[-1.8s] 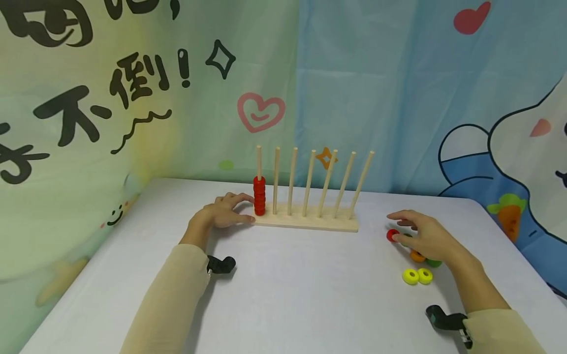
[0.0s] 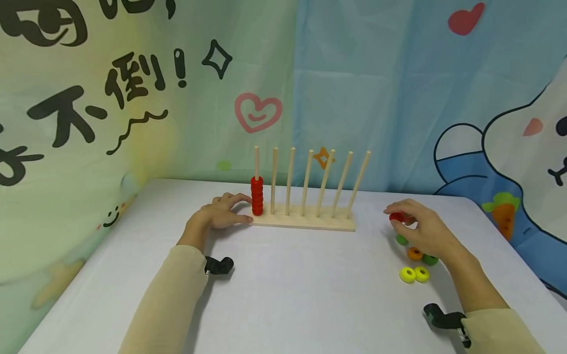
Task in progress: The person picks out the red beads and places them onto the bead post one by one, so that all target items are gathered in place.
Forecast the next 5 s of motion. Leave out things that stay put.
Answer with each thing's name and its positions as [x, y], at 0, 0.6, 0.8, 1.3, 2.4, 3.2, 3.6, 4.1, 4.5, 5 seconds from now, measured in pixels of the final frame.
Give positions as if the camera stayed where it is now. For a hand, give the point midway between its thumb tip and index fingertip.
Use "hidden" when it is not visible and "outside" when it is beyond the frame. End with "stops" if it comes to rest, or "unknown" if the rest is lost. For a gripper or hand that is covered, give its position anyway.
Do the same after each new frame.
red bead: [396, 218] [390, 216] [386, 219] [376, 216] [354, 201] [338, 194] [328, 191] [313, 186] [300, 181] [279, 174]
right hand: [391, 218] [389, 220] [383, 219] [374, 218] [353, 204] [336, 197] [324, 194] [311, 188] [297, 184] [279, 177]

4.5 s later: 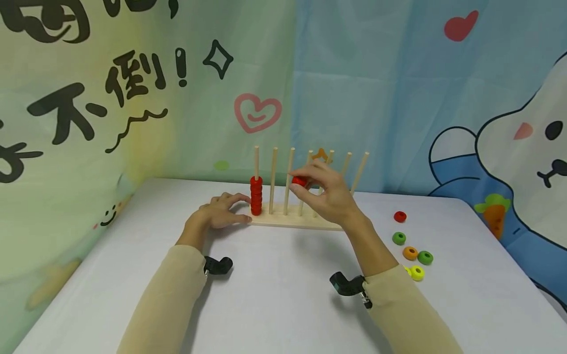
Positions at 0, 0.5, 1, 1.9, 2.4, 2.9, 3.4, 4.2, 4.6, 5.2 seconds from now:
red bead: [300, 181] [281, 174] [272, 166] [261, 149] [261, 147] [256, 160] [256, 174] stops
right hand: [298, 183] [281, 177] [274, 168] [263, 151] [262, 148] [258, 147] [263, 166] [292, 198] [304, 207] [329, 211]

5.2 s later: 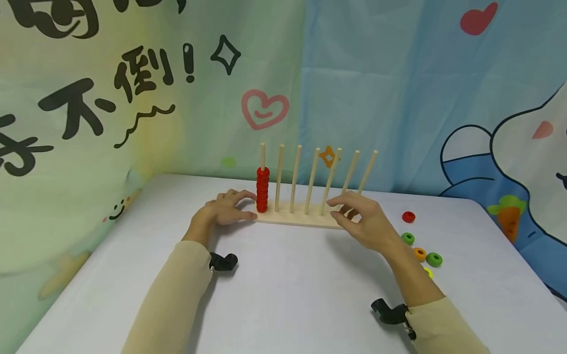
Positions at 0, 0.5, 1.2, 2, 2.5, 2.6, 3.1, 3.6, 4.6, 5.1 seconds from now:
red bead: [408, 216] [408, 216] [408, 216] [408, 216] [408, 216] [408, 216] [412, 219] [414, 227] [411, 212] [393, 205]
right hand: [336, 210] [357, 207] [386, 206] [411, 204] [409, 211] [409, 213] [410, 220] [415, 227] [406, 211] [392, 206]

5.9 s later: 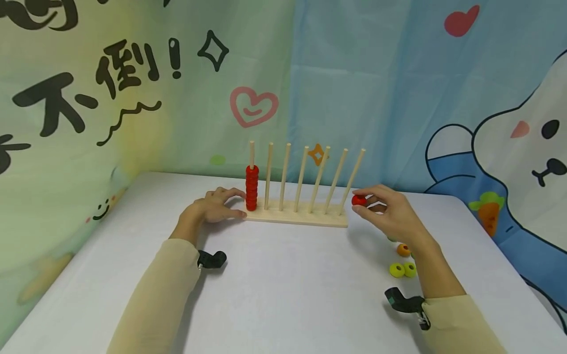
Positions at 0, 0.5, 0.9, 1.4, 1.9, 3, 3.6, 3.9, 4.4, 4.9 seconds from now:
red bead: [359, 201] [343, 198] [335, 200] [318, 196] [296, 193] [271, 179] [261, 165] [254, 155] [252, 143] [252, 148]
right hand: [360, 202] [344, 200] [335, 201] [320, 198] [299, 195] [274, 182] [265, 165] [260, 157] [257, 145] [253, 142]

